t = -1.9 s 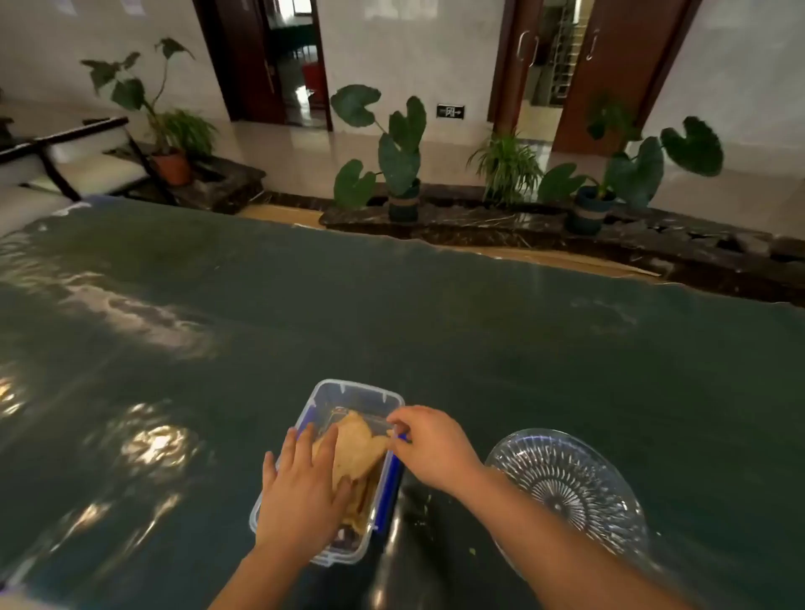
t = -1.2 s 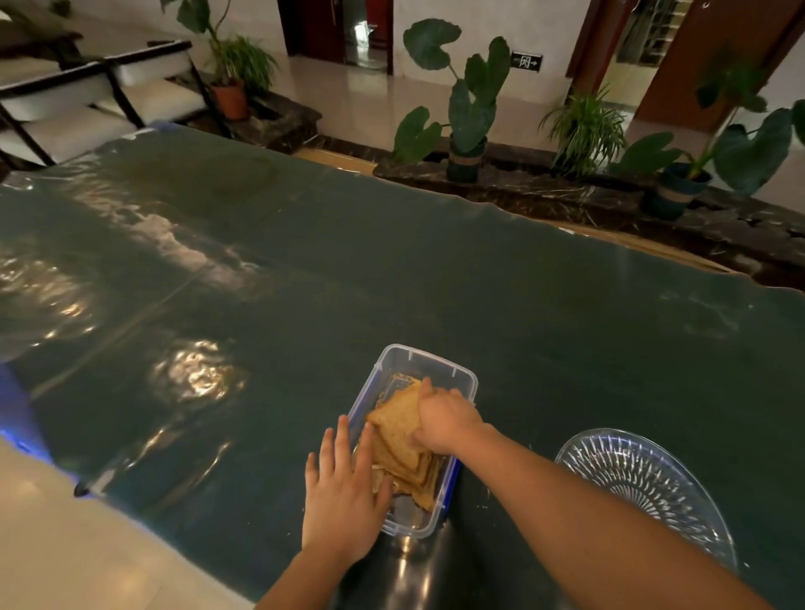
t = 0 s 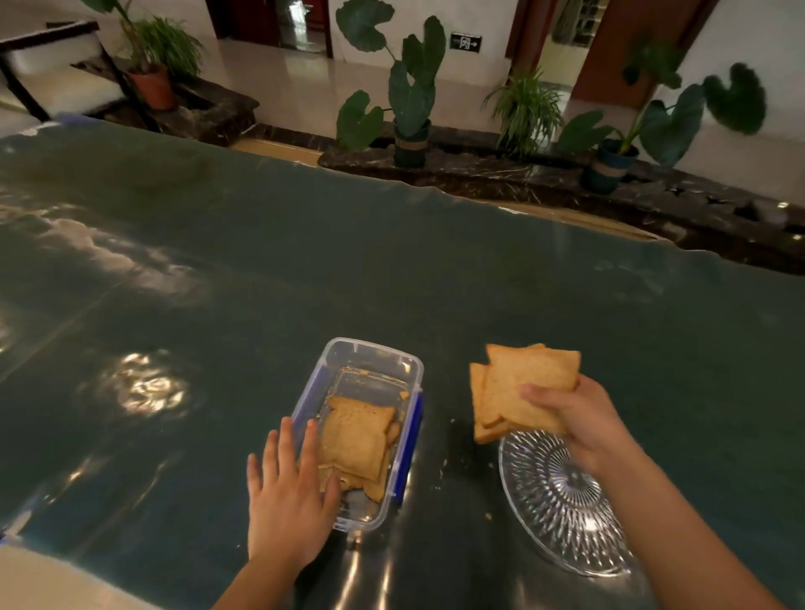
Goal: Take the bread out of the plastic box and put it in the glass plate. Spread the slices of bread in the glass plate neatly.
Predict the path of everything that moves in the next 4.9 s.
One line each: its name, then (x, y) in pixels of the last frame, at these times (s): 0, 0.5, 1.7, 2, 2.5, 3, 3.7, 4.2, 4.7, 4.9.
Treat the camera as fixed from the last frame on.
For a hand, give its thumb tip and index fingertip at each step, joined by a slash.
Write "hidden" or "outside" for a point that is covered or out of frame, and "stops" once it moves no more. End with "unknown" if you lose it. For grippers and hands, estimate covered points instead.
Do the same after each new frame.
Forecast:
slice of bread: (530, 385) (577, 462) (563, 498) stops
slice of bread: (484, 405) (535, 476) (539, 486) stops
slice of bread: (356, 436) (356, 436) (351, 438) (351, 438) (349, 440) (363, 397) (582, 419) (593, 470) stops
slice of bread: (376, 475) (376, 475) (376, 475) (376, 475) (370, 490) (370, 449) (545, 456) (551, 473) (561, 473) (563, 471)
left hand: (334, 470)/(307, 427) (341, 470)/(310, 424) (337, 472)/(309, 429) (340, 473)/(313, 429) (342, 471)/(314, 429) (344, 469)/(310, 424) (346, 472)/(312, 426) (355, 472)/(324, 432) (494, 497)/(481, 450) (560, 495)/(544, 472)
right hand: (526, 399)/(539, 375) (575, 473)/(596, 450) (364, 415)/(369, 398) (356, 447)/(367, 402) (347, 451)/(361, 417) (367, 399)/(381, 380) (585, 421)/(601, 416) (604, 474)/(629, 470) (618, 490)/(639, 475) (620, 493)/(636, 487)

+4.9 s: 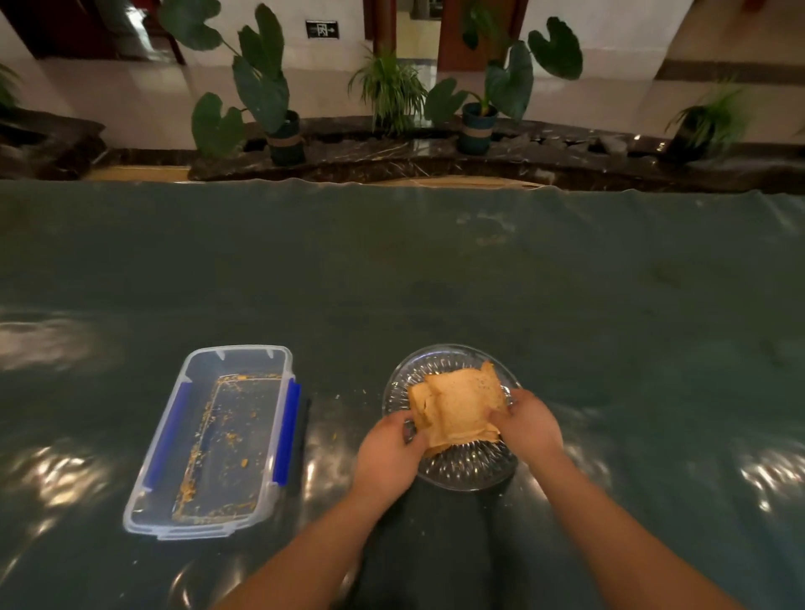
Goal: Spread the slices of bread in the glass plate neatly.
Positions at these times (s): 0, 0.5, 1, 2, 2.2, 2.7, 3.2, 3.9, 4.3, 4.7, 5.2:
slice of bread: (464, 434) (464, 434) (464, 434) (464, 434) (464, 434) (464, 434) (460, 426) (465, 421) (480, 435) (477, 447) (490, 444)
slice of bread: (464, 402) (489, 381) (494, 345) (508, 296) (500, 311) (503, 301) (526, 322) stops
slice of bread: (424, 409) (429, 397) (442, 388) (465, 339) (456, 337) (461, 320) (496, 317) stops
left hand: (428, 431)/(417, 416) (439, 430)/(420, 419) (434, 421)/(434, 415) (436, 365)/(431, 353) (429, 364)/(425, 353) (418, 380)/(389, 362) (429, 426)/(431, 420) (429, 418)/(429, 415) (402, 415)/(418, 412) (396, 415)/(407, 404) (407, 416)/(414, 406)
right hand: (487, 412)/(503, 402) (483, 413)/(498, 407) (501, 390)/(504, 380) (507, 350)/(504, 343) (501, 364)/(500, 359) (505, 377)/(508, 368) (485, 410)/(500, 428) (492, 414)/(503, 417) (506, 422)/(516, 420) (510, 442)/(520, 438) (521, 443)/(527, 438)

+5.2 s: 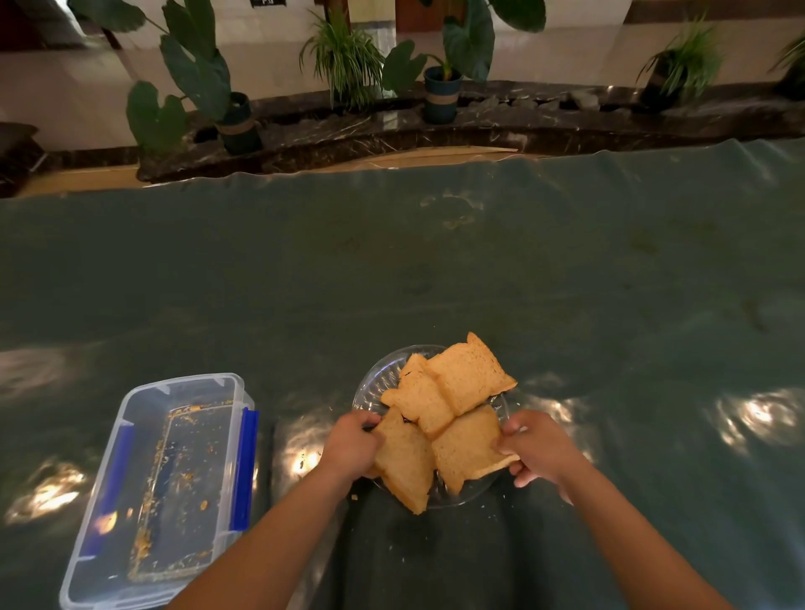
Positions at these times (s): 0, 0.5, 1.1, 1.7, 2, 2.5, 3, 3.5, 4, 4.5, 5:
slice of bread: (469, 448) (469, 450) (476, 427) (452, 442) (459, 455) (456, 459) (466, 459) stops
slice of bread: (402, 460) (402, 456) (402, 456) (398, 452) (403, 449) (403, 449) (410, 419) stops
slice of bread: (470, 374) (470, 374) (470, 374) (470, 374) (470, 374) (470, 374) (472, 363) (479, 359) (487, 363) stops
slice of bread: (419, 396) (419, 396) (419, 396) (419, 396) (419, 396) (419, 396) (435, 370) (438, 363) (448, 360) (451, 359) (448, 349)
left hand: (375, 433)/(383, 420) (381, 425)/(391, 405) (384, 429)/(393, 405) (392, 425)/(396, 400) (420, 472)/(387, 406) (415, 496)/(395, 408) (420, 402)/(416, 410) (436, 401)/(424, 413) (433, 389)/(422, 392) (436, 395)/(410, 384) (445, 401)/(413, 371)
right hand: (499, 449)/(506, 442) (497, 434)/(502, 420) (443, 456)/(452, 458) (439, 472)/(450, 463) (490, 435)/(491, 426) (485, 438)/(491, 438) (489, 373)/(513, 370) (481, 384)/(507, 379) (494, 392)/(511, 385) (492, 394)/(507, 389) (497, 395)/(506, 391)

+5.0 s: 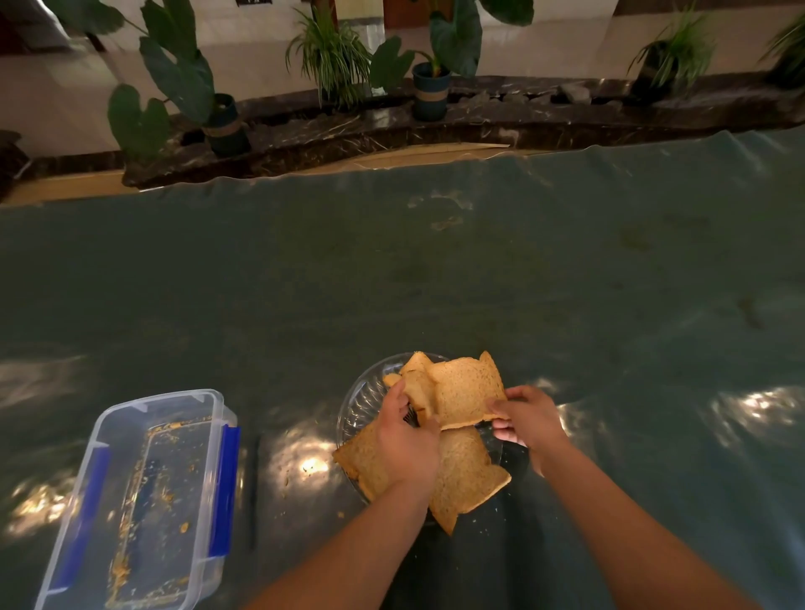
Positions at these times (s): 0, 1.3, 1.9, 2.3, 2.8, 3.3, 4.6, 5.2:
slice of bread: (365, 458) (365, 458) (365, 458) (365, 458) (365, 458) (365, 458) (375, 463) (377, 471)
slice of bread: (467, 391) (468, 391) (460, 377) (455, 397) (446, 397) stops
slice of bread: (415, 384) (397, 381) (406, 397) (408, 389) (398, 391) stops
left hand: (434, 413)/(401, 381) (389, 385)/(374, 365) (407, 398)/(397, 375) (397, 387)/(391, 355) (375, 384)/(383, 365) (370, 387)/(368, 364) (359, 453)/(343, 436) (348, 462)/(339, 441)
right hand: (488, 404)/(497, 399) (495, 400)/(499, 392) (489, 393)/(492, 385) (485, 404)/(493, 398) (477, 400)/(481, 392) (481, 403)/(485, 401) (474, 430)/(477, 398) (480, 434)/(495, 440)

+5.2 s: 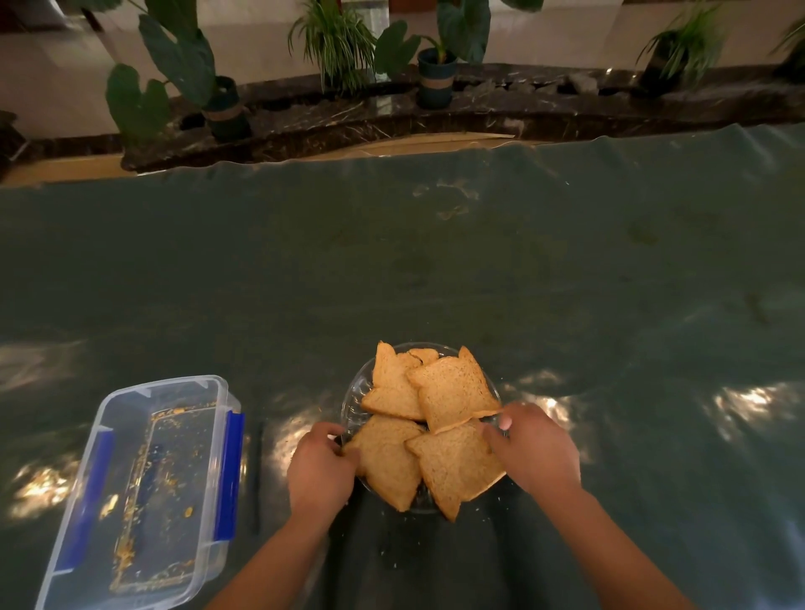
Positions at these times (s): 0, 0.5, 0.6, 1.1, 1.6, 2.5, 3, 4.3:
slice of bread: (455, 465) (443, 473) (442, 472) (436, 471) (440, 471) (436, 461) (433, 460) (430, 466)
slice of bread: (385, 459) (373, 449) (372, 446) (367, 436) (365, 437) (365, 437) (365, 437) (363, 444)
slice of bread: (453, 390) (453, 390) (453, 390) (453, 390) (451, 392) (457, 398) (464, 407) (465, 408)
left hand: (353, 450)/(344, 429) (339, 416)/(333, 397) (340, 410)/(333, 391) (394, 472)/(390, 460) (417, 489)/(389, 461) (415, 486)/(404, 453) (411, 481)/(402, 449) (345, 454)/(345, 421)
right hand: (485, 424)/(500, 430) (473, 461)/(486, 445) (475, 460)/(485, 447) (484, 451)/(486, 459) (478, 400)/(498, 400) (500, 422)/(488, 405) (515, 414)/(497, 407) (528, 415)/(518, 396)

